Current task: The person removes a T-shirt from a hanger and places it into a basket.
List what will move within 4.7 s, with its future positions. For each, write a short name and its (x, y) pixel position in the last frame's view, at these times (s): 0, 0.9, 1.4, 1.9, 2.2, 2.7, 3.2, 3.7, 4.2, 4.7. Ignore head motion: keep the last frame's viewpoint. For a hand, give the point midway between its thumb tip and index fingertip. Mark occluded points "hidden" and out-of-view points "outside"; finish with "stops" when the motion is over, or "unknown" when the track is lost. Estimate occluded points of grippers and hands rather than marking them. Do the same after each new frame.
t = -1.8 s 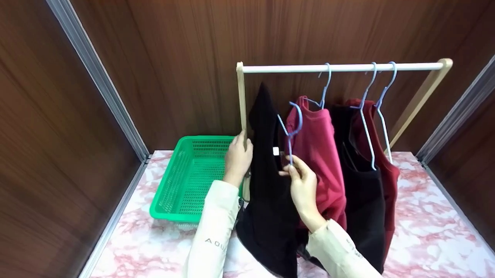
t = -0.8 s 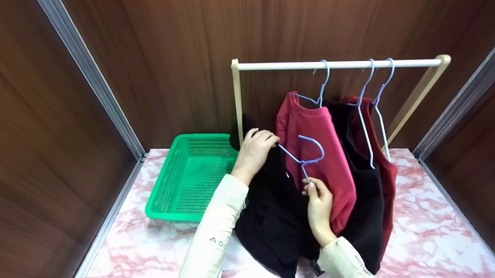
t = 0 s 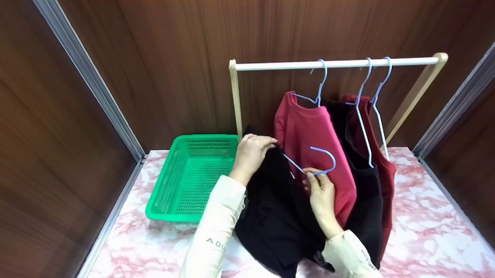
black printed T-shirt: (275, 207) (282, 207) (281, 208) (276, 207) (280, 212) (282, 218) (280, 221) stops
blue wire hanger: (307, 173) (320, 182) (321, 178) (301, 176) (298, 172) (299, 166) (299, 165) (298, 164) (292, 162) (292, 148)
left hand: (281, 141) (250, 134) (246, 140) (255, 147) (265, 157) (277, 174) (283, 190) (274, 191) (266, 189) (269, 193)
right hand: (310, 169) (325, 178) (330, 174) (306, 172) (299, 166) (302, 161) (302, 160) (301, 161) (294, 164) (295, 149)

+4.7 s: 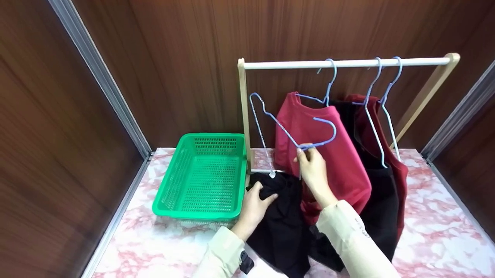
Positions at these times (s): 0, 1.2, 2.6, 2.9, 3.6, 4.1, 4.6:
blue wire hanger: (299, 148) (291, 120) (290, 114) (285, 112) (278, 116) (271, 117) (262, 118)
left hand: (274, 192) (270, 189) (274, 195) (272, 195) (268, 197) (266, 199) (264, 199)
right hand: (301, 148) (295, 127) (296, 111) (290, 109) (280, 110) (273, 113) (265, 115)

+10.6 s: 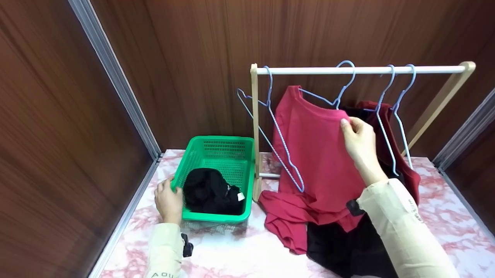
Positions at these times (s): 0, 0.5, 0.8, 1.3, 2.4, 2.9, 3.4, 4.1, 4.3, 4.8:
pink T-shirt: (319, 170) (319, 169) (319, 166) (319, 166) (322, 167) (321, 175) (317, 184) (313, 194) (311, 196) (307, 209)
blue wire hanger: (336, 104) (337, 104) (339, 103) (340, 103) (348, 111) (343, 133) (343, 152) (341, 167) (339, 172) (325, 184)
left hand: (180, 180) (176, 186) (174, 188) (173, 189) (175, 190) (174, 190) (174, 190) (174, 189) (179, 180) (237, 165)
right hand: (345, 118) (346, 117) (348, 117) (349, 116) (357, 125) (351, 148) (349, 163) (342, 170) (340, 175) (330, 186)

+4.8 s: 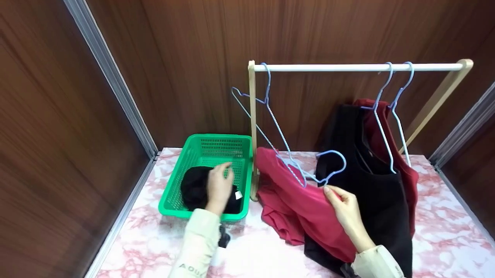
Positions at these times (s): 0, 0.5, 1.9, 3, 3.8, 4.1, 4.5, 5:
blue wire hanger: (323, 182) (320, 190) (329, 188) (331, 174) (330, 168) (331, 168) (328, 167) (326, 163)
left hand: (234, 163) (260, 156) (247, 151) (276, 175) (307, 210) (301, 205) (299, 205) (293, 201)
right hand: (328, 184) (326, 194) (335, 185) (337, 172) (336, 166) (337, 166) (334, 165) (331, 160)

